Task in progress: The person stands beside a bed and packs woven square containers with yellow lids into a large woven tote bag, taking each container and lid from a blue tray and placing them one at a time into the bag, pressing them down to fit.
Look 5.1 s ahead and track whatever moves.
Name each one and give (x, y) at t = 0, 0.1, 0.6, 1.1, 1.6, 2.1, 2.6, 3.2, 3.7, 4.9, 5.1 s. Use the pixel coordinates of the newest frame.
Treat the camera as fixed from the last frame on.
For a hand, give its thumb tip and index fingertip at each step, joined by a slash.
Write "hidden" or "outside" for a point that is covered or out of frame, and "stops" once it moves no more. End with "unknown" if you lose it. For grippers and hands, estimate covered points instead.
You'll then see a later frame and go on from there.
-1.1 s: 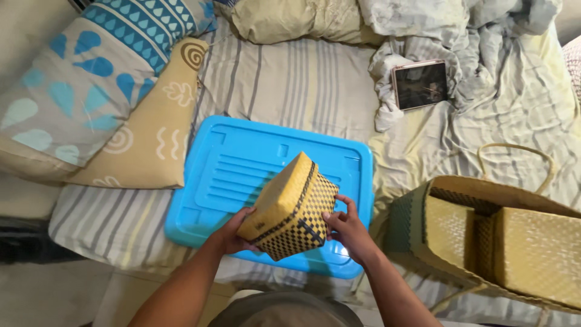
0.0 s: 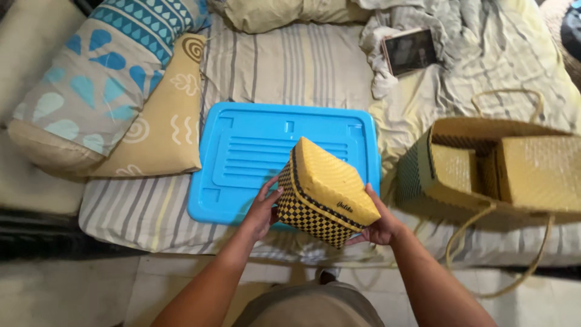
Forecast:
checkered woven container with yellow lid: (325, 195) (326, 193) (320, 227) (383, 248) (474, 204) (484, 139) (454, 151) (443, 156) (441, 157) (446, 164) (458, 158)
left hand: (280, 190)/(279, 180) (278, 195)/(279, 182) (277, 203)/(295, 208) (339, 213)/(350, 225) (410, 189)/(415, 186) (426, 131)/(438, 140) (411, 141)/(418, 148) (403, 144)/(407, 150) (398, 147)/(402, 152) (420, 158)/(410, 129) (434, 148)/(421, 120)
right hand: (371, 185)/(337, 203) (370, 194)/(346, 203) (370, 239)/(363, 220) (442, 267)/(417, 260) (564, 241)/(534, 219) (552, 153)/(526, 149) (521, 163)/(478, 166) (504, 160)/(470, 166) (503, 153)/(472, 152) (471, 164)/(488, 150) (490, 152)/(508, 138)

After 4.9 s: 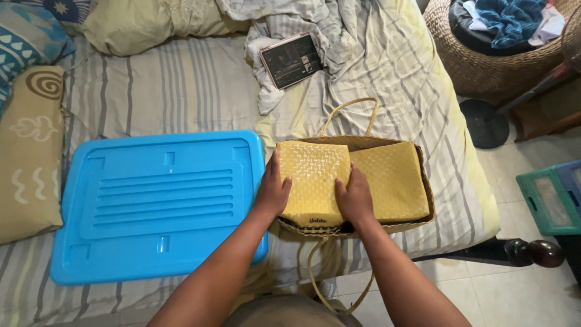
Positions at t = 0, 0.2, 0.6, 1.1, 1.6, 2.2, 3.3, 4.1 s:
woven square container with yellow lid: (389, 183) (389, 183) (389, 183) (389, 183) (388, 182) (382, 180) (389, 174) (434, 204)
left hand: (290, 177)/(276, 149) (298, 168)/(279, 141) (294, 141)/(330, 133) (341, 161)/(347, 136) (376, 186)/(375, 178) (350, 184)/(343, 173) (356, 175)/(349, 153) (388, 209)/(381, 178)
right hand: (337, 179)/(351, 161) (344, 167)/(361, 150) (306, 185)/(310, 145) (353, 166)/(338, 146) (407, 170)/(419, 156) (415, 172)/(415, 164) (426, 162)/(418, 158) (483, 223)/(477, 193)

